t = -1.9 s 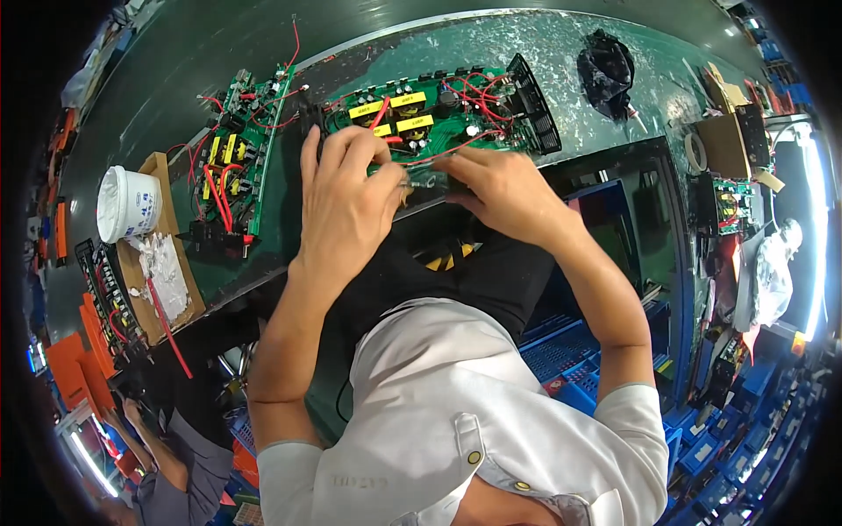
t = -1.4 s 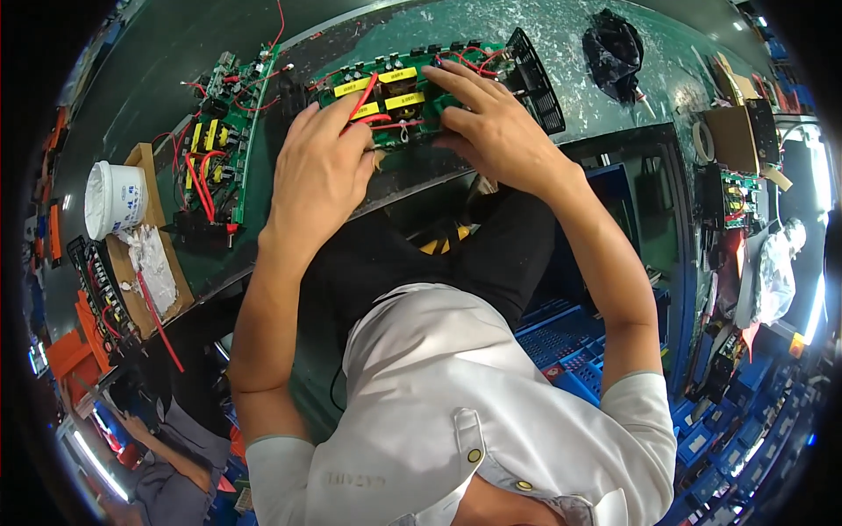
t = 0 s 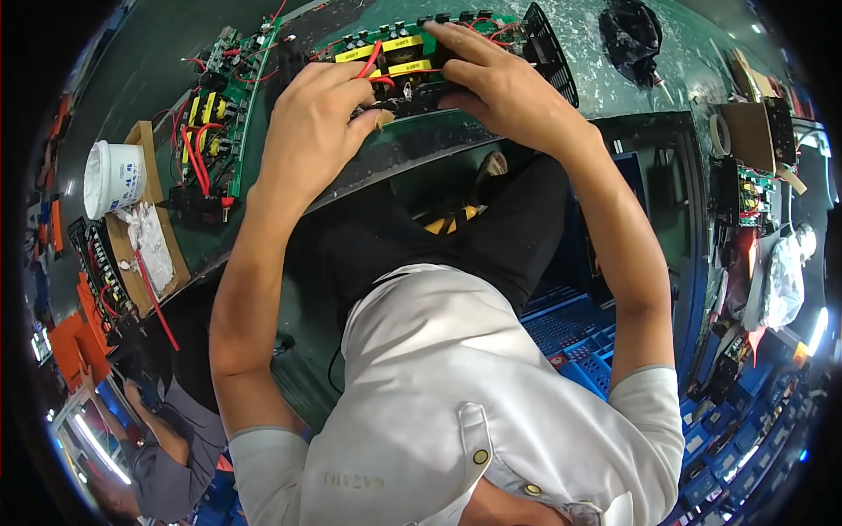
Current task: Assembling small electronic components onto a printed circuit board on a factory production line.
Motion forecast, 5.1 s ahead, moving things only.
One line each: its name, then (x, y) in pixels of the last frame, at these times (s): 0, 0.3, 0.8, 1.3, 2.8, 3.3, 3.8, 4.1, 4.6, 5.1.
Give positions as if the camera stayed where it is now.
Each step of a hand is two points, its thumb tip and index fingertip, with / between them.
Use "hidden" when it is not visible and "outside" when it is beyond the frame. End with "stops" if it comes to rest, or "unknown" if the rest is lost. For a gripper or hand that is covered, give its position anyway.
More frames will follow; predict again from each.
thin perforated metal plate: (413, 100) (413, 96) (414, 96) outside (608, 27) (438, 98) (433, 97) (435, 98) (433, 93) (426, 100)
left hand: (378, 114)/(363, 99) (379, 115)/(364, 97) (378, 111)/(361, 97) (253, 62)/(262, 28) (441, 221)/(443, 196) (402, 116)/(390, 100) (403, 111)/(390, 93) (406, 112)/(395, 92) (405, 110)/(394, 90) (351, 93)/(330, 49)
right hand: (446, 97)/(458, 78) (448, 94)/(458, 74) (452, 94)/(455, 73) (526, 34)/(521, 3) (603, 58)/(617, 55) (468, 101)/(468, 82) (463, 99)/(466, 83) (460, 97)/(465, 82) (459, 95)/(461, 77) (489, 87)/(475, 66)

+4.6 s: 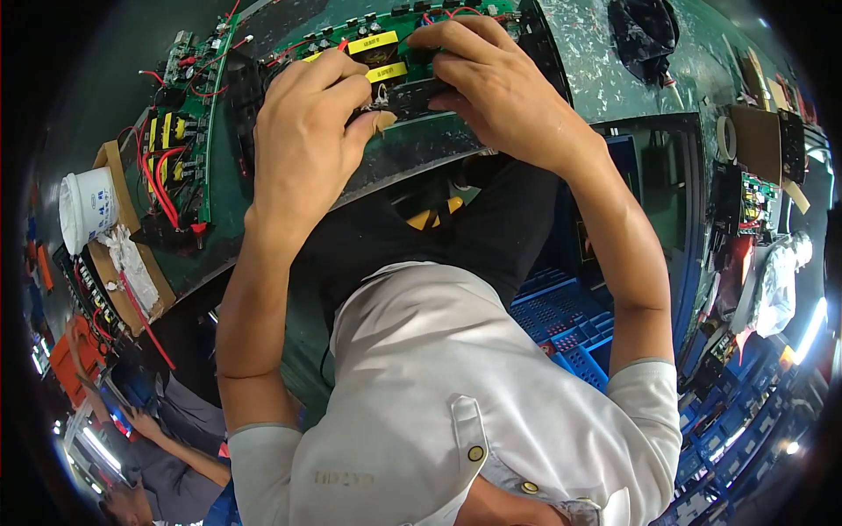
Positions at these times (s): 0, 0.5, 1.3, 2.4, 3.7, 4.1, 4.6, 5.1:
green circuit board with two black end panels: (401, 60) (401, 60) (404, 58) hidden (80, 297) stops
green circuit board with loose red wires: hidden hidden outside outside outside outside hidden (387, 62)
thin perforated metal plate: (410, 99) (404, 110) (591, 28) (606, 26) (620, 34) (609, 42) stops
left hand: (379, 119)/(366, 98) (312, 112)/(285, 59) (302, 77)/(259, 21) unknown
right hand: (442, 99)/(444, 78) (478, 90)/(461, 66) (586, 50)/(596, 33) (601, 57)/(607, 43) (590, 69)/(593, 54) (542, 61)/(550, 45) (571, 65)/(577, 51) (580, 49)/(533, 51)

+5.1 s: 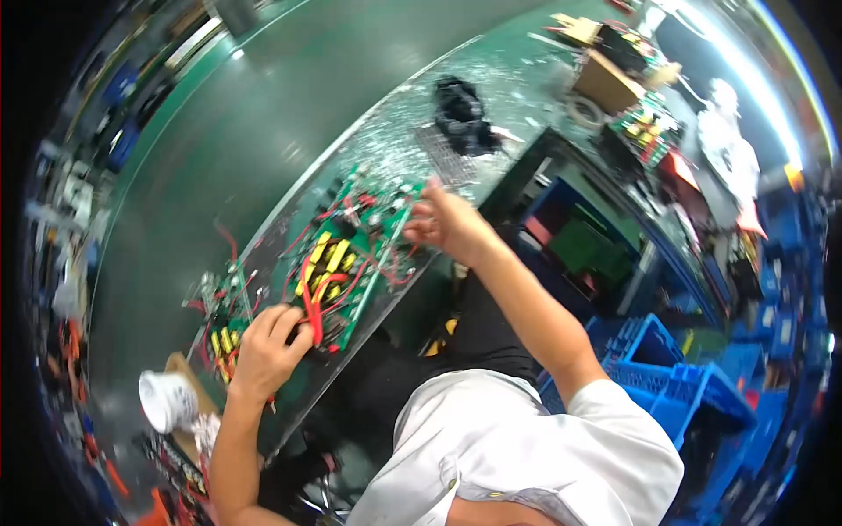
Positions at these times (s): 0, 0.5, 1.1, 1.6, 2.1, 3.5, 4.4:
green circuit board with loose red wires: (224, 335) (224, 335) (224, 335) (224, 335) (224, 335) (224, 335) (324, 262)
green circuit board with loose red wires: (345, 256) (345, 212) (510, 68) (524, 74) stops
left hand: (299, 340)/(304, 331) (301, 293)/(310, 282) (523, 88)/(532, 76) (427, 32)/(379, 10) (93, 225)/(90, 222) (218, 382)/(194, 379) (254, 297)/(246, 270)
right hand: (431, 179)/(416, 197) (437, 198)/(427, 190) (502, 242)/(488, 235) (404, 236)/(375, 221) (302, 373)/(270, 384) (400, 303)/(385, 298) (710, 421)/(719, 404)

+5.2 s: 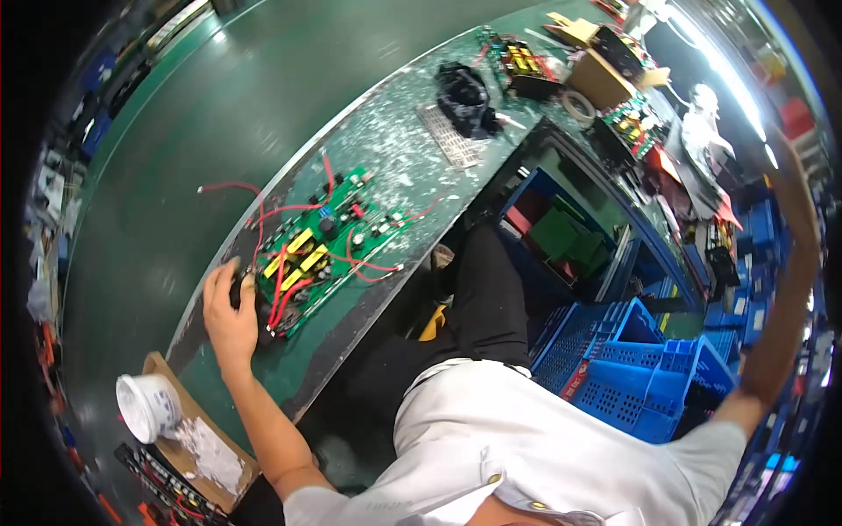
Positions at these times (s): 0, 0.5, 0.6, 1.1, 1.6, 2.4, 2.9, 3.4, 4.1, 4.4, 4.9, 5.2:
black vented end panel: hidden (435, 122) (434, 123) (368, 175) (389, 208) (388, 144) (374, 157) (378, 162) (376, 157) stops
left hand: (244, 287)/(234, 271) (242, 272)/(231, 260) (247, 267)/(232, 253) (343, 206)/(331, 174) (347, 206)/(340, 167) (331, 173)/(311, 155) (348, 167)/(347, 158) (352, 165)/(352, 156) (273, 231)/(274, 223) (301, 183)/(304, 172) (360, 190)/(354, 179) (361, 189)/(357, 180)
right hand: (751, 148)/(747, 123) (444, 86)/(450, 86) (443, 91)/(439, 94) (401, 157)/(385, 162) (410, 192)/(385, 213) (395, 145)/(380, 134) (372, 160)/(366, 144) (369, 168)/(370, 135) (374, 167)/(370, 141) (374, 167)/(369, 143) (368, 168)/(364, 149) (370, 169)/(365, 152)

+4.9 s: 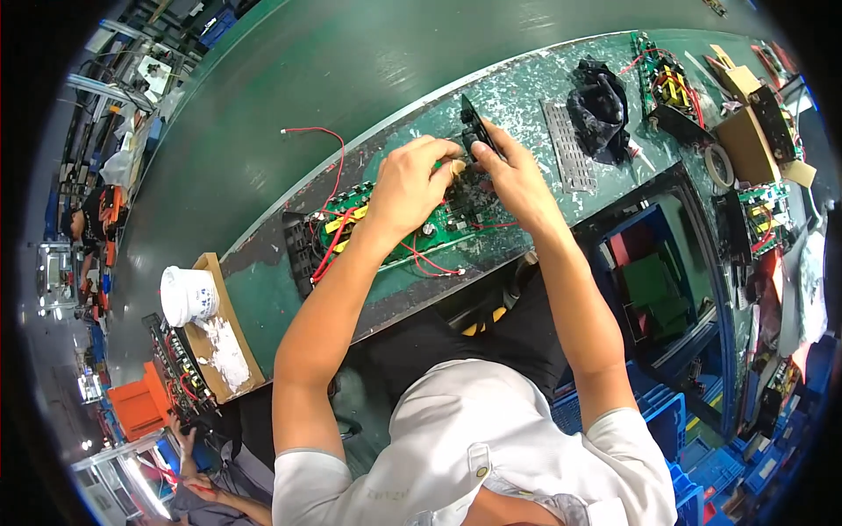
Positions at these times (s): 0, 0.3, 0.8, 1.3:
black vented end panel: (478, 134) (480, 137) (492, 127) (511, 124)
left hand: (455, 169)/(453, 154) (457, 168)/(456, 156) (474, 164)/(471, 159) (424, 169)/(429, 142)
right hand: (473, 147)/(475, 121) (475, 148)/(476, 125) (489, 148)/(487, 120) (508, 140)/(511, 120)

